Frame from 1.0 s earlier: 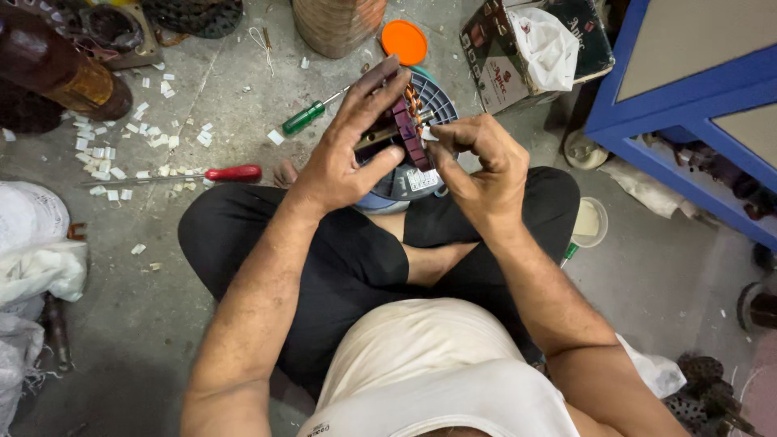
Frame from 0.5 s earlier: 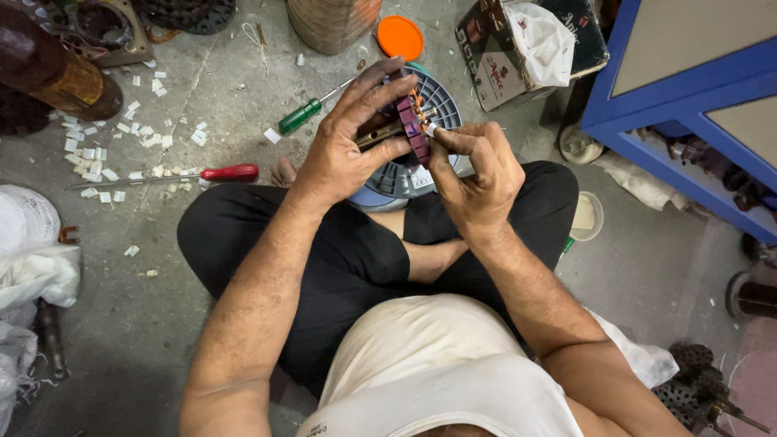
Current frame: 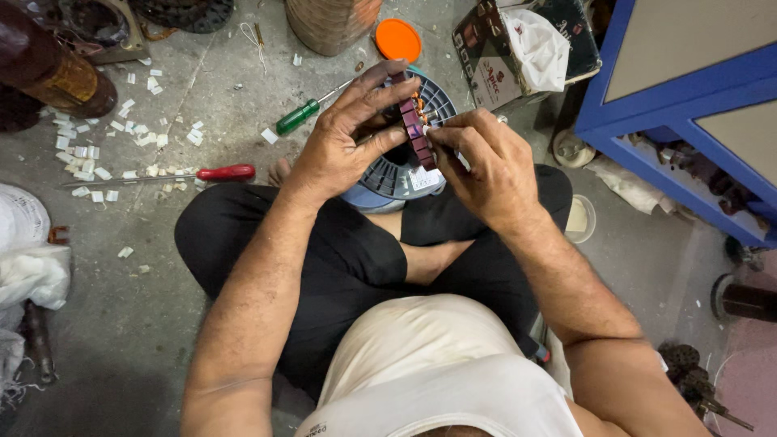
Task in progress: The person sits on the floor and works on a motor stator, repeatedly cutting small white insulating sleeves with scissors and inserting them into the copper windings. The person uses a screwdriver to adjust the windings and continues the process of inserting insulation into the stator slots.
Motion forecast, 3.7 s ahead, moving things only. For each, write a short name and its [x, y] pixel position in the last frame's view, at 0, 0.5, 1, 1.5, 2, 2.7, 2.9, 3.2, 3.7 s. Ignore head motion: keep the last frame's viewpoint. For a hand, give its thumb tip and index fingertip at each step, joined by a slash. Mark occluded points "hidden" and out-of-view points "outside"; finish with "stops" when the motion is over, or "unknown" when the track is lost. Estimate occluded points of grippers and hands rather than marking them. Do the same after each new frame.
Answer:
purple motor stator with copper windings: [413, 119] [410, 120] [407, 119] [409, 118] [415, 116] [416, 115] [420, 117] [431, 124] [461, 115]
left hand: [407, 136]/[415, 89] [407, 137]/[411, 90] [405, 135]/[409, 90] [396, 139]/[388, 119] [403, 139]/[400, 131] [410, 136]/[398, 126] [408, 138]/[397, 122] [410, 140]/[398, 117] [469, 179]/[448, 53]
right hand: [436, 153]/[438, 132] [429, 144]/[435, 128] [426, 140]/[433, 126] [434, 135]/[437, 122] [430, 136]/[441, 123] [440, 135]/[436, 110] [438, 134]/[439, 108] [490, 152]/[496, 132] [578, 221]/[582, 213]

